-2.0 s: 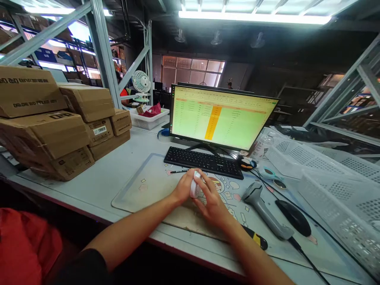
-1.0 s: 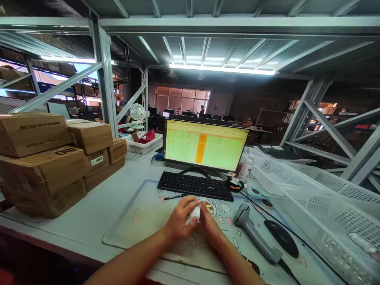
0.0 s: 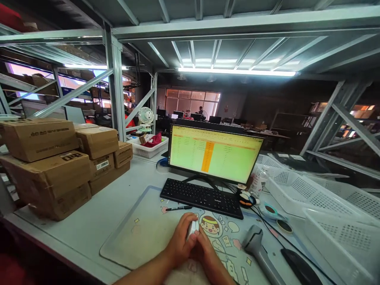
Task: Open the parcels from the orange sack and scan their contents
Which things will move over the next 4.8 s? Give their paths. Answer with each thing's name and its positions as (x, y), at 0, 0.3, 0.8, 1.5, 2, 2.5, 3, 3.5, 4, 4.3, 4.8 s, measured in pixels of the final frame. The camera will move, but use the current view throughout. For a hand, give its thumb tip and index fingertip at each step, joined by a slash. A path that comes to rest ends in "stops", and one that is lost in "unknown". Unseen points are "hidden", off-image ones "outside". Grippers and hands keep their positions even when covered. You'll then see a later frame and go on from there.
small white device: (193, 229) (193, 230) (196, 241) (194, 235) (194, 238) (194, 241) (194, 243) (191, 240) stops
black computer mouse: (301, 268) (301, 268) (301, 268) (301, 268) (301, 268) (301, 268) (300, 270) (294, 263) (295, 265) stops
left hand: (194, 234)/(197, 220) (194, 235)/(198, 221) (196, 254)/(202, 230) (190, 240)/(199, 224) (193, 248)/(202, 228) (201, 247)/(204, 232) (204, 258)/(202, 238) (200, 248)/(198, 235) stops
right hand: (195, 229)/(189, 219) (197, 227)/(192, 221) (202, 220)/(192, 223) (200, 223)/(192, 222) (200, 220)/(192, 226) (249, 239)/(249, 229) (293, 272)/(296, 255) (289, 261)/(287, 248) stops

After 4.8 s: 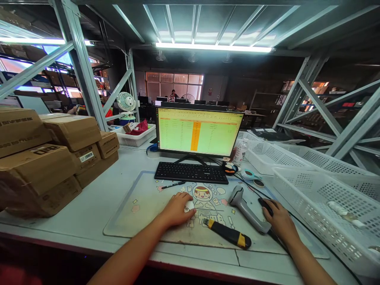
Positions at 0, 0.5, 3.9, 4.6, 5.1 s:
right hand: (263, 206)/(262, 199) (263, 206)/(261, 199) (136, 232)/(146, 223) (192, 212)/(194, 204) (242, 212)/(245, 207)

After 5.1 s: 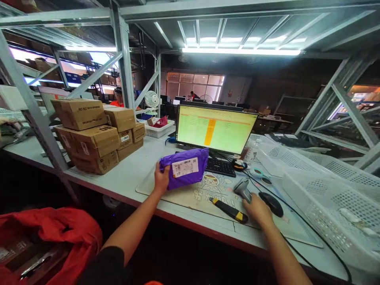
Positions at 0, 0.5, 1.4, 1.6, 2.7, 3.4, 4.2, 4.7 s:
grey barcode scanner: (248, 197) (241, 192) (241, 185) (241, 186) (242, 191) stops
black and yellow utility knife: (229, 210) (229, 210) (229, 210) (229, 210) (233, 197) (214, 191) (224, 198) (230, 202)
purple plastic mailer: (184, 169) (192, 173) (172, 178) (170, 178) (183, 192) (184, 193) (186, 194) (183, 197)
left hand: (169, 164)/(166, 163) (177, 170)/(174, 168) (159, 176)/(157, 174) (158, 176)/(157, 175) (162, 201)/(173, 193) (163, 200)/(171, 194) (186, 193)/(187, 191) (187, 194)/(185, 196)
right hand: (245, 198)/(249, 197) (240, 202)/(239, 196) (238, 181)/(241, 180) (222, 173)/(221, 173) (231, 198)/(227, 194) (212, 193)/(208, 196) (202, 176)/(200, 171) (182, 187)/(178, 174)

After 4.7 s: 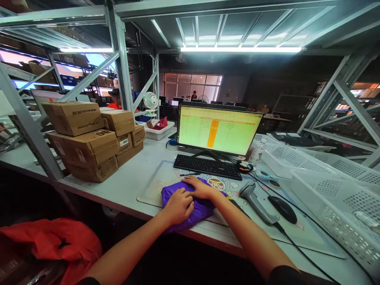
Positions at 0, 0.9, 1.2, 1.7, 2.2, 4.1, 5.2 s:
grey barcode scanner: (257, 203) (257, 203) (257, 203) (257, 203) (257, 203) (257, 203) (227, 191)
purple plastic mailer: (188, 206) (190, 204) (188, 204) (190, 206) (187, 201) outside hidden
light blue and white product box: hidden hidden hidden hidden (190, 200) (188, 188) (198, 197)
left hand: (193, 203)/(191, 205) (193, 200)/(196, 198) (192, 201)/(195, 200) (197, 204)/(197, 204) (198, 213)/(196, 215) (177, 196)/(174, 186) (188, 217)/(190, 196)
right hand: (187, 194)/(181, 181) (194, 190)/(190, 182) (193, 189)/(190, 182) (192, 201)/(188, 182) (184, 183)/(183, 182) outside (231, 192)/(240, 193)

